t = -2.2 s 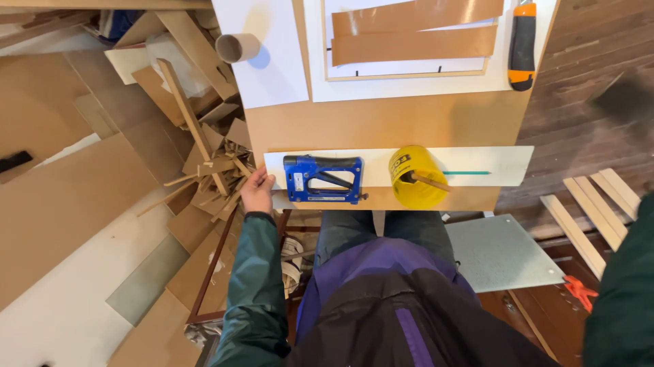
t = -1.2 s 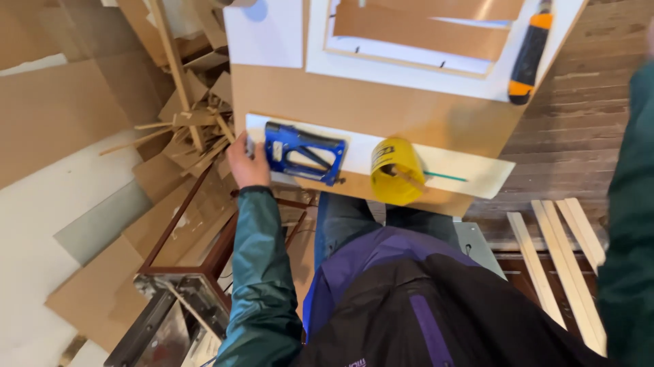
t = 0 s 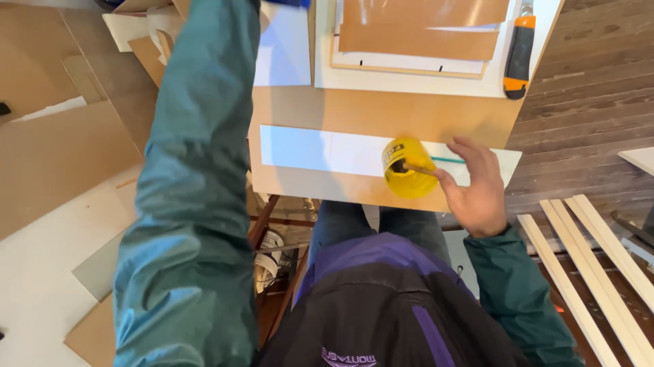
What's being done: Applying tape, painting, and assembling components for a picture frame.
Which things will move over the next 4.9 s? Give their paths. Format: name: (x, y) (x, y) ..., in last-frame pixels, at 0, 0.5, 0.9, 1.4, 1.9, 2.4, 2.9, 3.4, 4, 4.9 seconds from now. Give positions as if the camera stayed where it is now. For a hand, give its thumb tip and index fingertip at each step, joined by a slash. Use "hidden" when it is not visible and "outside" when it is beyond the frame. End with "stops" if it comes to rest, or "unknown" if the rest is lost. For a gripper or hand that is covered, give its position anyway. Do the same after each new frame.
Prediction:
yellow plastic cup: (410, 167) (410, 167) (410, 167) (410, 167) (416, 129) (438, 105) stops
foam brush with wooden handle: (417, 168) (417, 168) (417, 168) (417, 168) (428, 129) (455, 108) stops
brown paper tape strip: (418, 42) (418, 42) (381, 48) (340, 92) (314, 138) (350, 141) (351, 141) (352, 146) (358, 143) (359, 141)
green pencil: (448, 160) (448, 160) (448, 160) (448, 160) (446, 157) (445, 154) (472, 129) (491, 102) hidden hidden
long white board strip: (378, 157) (378, 157) (378, 157) (378, 157) (378, 157) (378, 157) (379, 161) (387, 162) (395, 159) (390, 163)
left hand: (304, 19)/outside (315, 7)/outside unknown
right hand: (439, 172)/(453, 145) (454, 83)/(474, 68) (460, 54)/(468, 50) (417, 144)/(429, 116) (445, 129)/(451, 113) (456, 153)/(466, 140) (481, 142)/(485, 134) (437, 184)/(447, 156) (412, 152)/(421, 151) (496, 169)/(506, 160)

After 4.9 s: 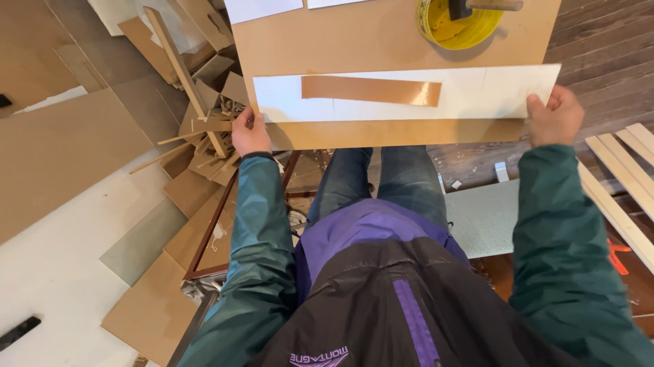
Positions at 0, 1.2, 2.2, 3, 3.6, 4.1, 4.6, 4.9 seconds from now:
foam brush with wooden handle: (484, 5) (484, 5) (484, 8) (482, 16) (400, 102) (553, 98) (414, 94) (558, 86)
brown paper tape strip: (371, 90) (420, 99) (423, 96) (423, 87) (432, 88) (429, 88) (436, 85) (431, 87)
left hand: (259, 115)/(250, 110) (355, 109)/(347, 91) (355, 108)/(352, 96) (355, 103)/(353, 89) stops
right hand: (532, 96)/(544, 84) (477, 99)/(495, 86) (505, 27)/(525, 15) (510, 48)/(510, 34) (408, 109)/(410, 101) (559, 113)/(562, 110) (428, 88)/(436, 96) (578, 86)/(573, 97)

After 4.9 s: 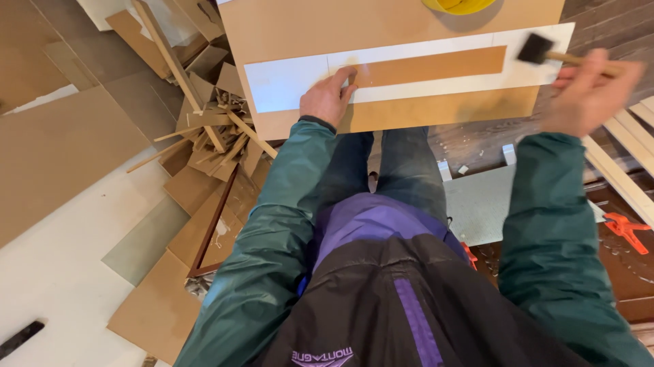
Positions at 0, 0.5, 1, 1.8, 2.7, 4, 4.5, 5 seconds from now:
yellow plastic cup: (460, 4) (460, 4) (460, 4) (460, 4) (460, 4) outside hidden hidden
foam brush with wooden handle: (562, 57) (522, 75) outside (364, 74) hidden outside hidden hidden
brown paper tape strip: (428, 67) (430, 65) (420, 59) (403, 62) hidden (365, 99) (339, 83) (309, 26)
left hand: (353, 86)/(350, 71) (356, 84)/(353, 69) (440, 104)/(433, 75) (483, 85)/(482, 74) (482, 76)/(479, 54) (409, 126)/(405, 117) (382, 123)/(381, 111) (340, 89)/(335, 62)
right hand: (583, 56)/(578, 69) (561, 70)/(559, 81) (638, 31)/(643, 13) (339, 90)/(338, 72) (308, 101)/(309, 93) outside unknown

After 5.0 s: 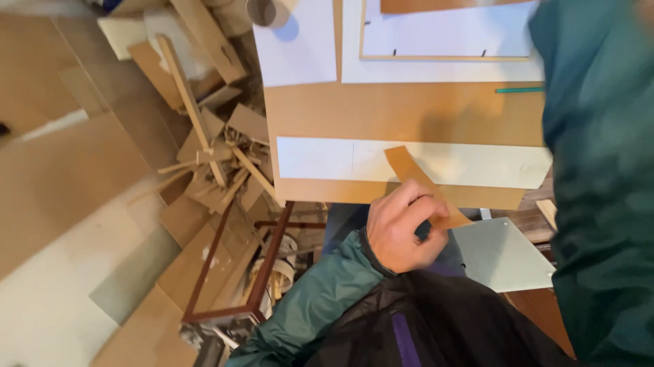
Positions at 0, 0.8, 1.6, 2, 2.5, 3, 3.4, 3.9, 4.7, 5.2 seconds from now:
brown paper tape strip: (424, 187) (432, 139) (457, 43) (459, 44) (460, 41) (460, 41) (460, 43) stops
left hand: (434, 225)/(439, 213) (396, 121)/(388, 111) (380, 45)/(367, 47) (382, 44)/(370, 46) (426, 102)/(415, 60) stops
right hand: (456, 33)/(433, 39) (476, 173)/(470, 162) (530, 56)/(534, 58) (533, 55)/(537, 56) (533, 55)/(538, 55) (536, 55)/(539, 58) (537, 55)/(540, 56) (538, 56)/(541, 56) stops

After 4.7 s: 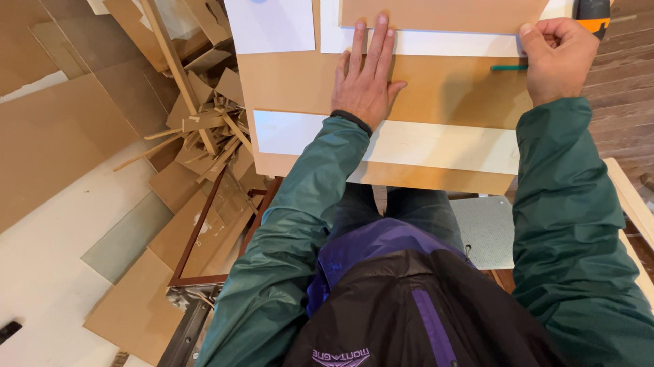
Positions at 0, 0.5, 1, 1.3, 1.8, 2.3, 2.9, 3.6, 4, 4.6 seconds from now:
brown paper tape strip: (439, 15) (446, 16) (455, 17) (460, 18) (462, 19) (459, 22) (450, 22) (457, 25) (488, 1) (488, 1)
left hand: (402, 84)/(388, 29) (399, 81)/(386, 28) (428, 91)/(426, 35) (451, 95)/(463, 39) (451, 95)/(464, 40) (451, 95)/(463, 41) (500, 97)/(514, 44) (351, 75)/(338, 30) outside (359, 4)/(350, 10)
right hand: (529, 32)/(531, 32) (533, 32)/(536, 34) (535, 30)/(538, 35) (535, 32)/(537, 37) (534, 32)/(539, 35) (535, 36)/(542, 39) (527, 33)/(546, 27) (539, 29)/(553, 27) (487, 68)/(525, 24) (457, 66)/(507, 17)

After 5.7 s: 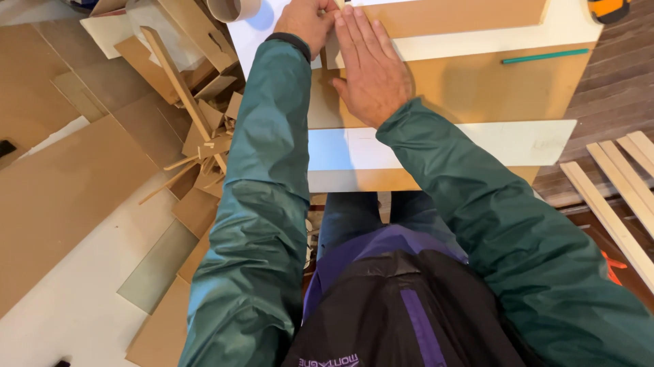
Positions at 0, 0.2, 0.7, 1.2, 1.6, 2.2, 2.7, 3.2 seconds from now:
left hand: (335, 12)/(330, 20) (333, 18)/(331, 21) (343, 48)/outside unknown
right hand: (333, 81)/(340, 16) (333, 83)/(339, 19) (363, 88)/(357, 34) outside/(566, 183) (613, 247)/outside (536, 178)/(580, 44) (495, 116)/(438, 110) unknown

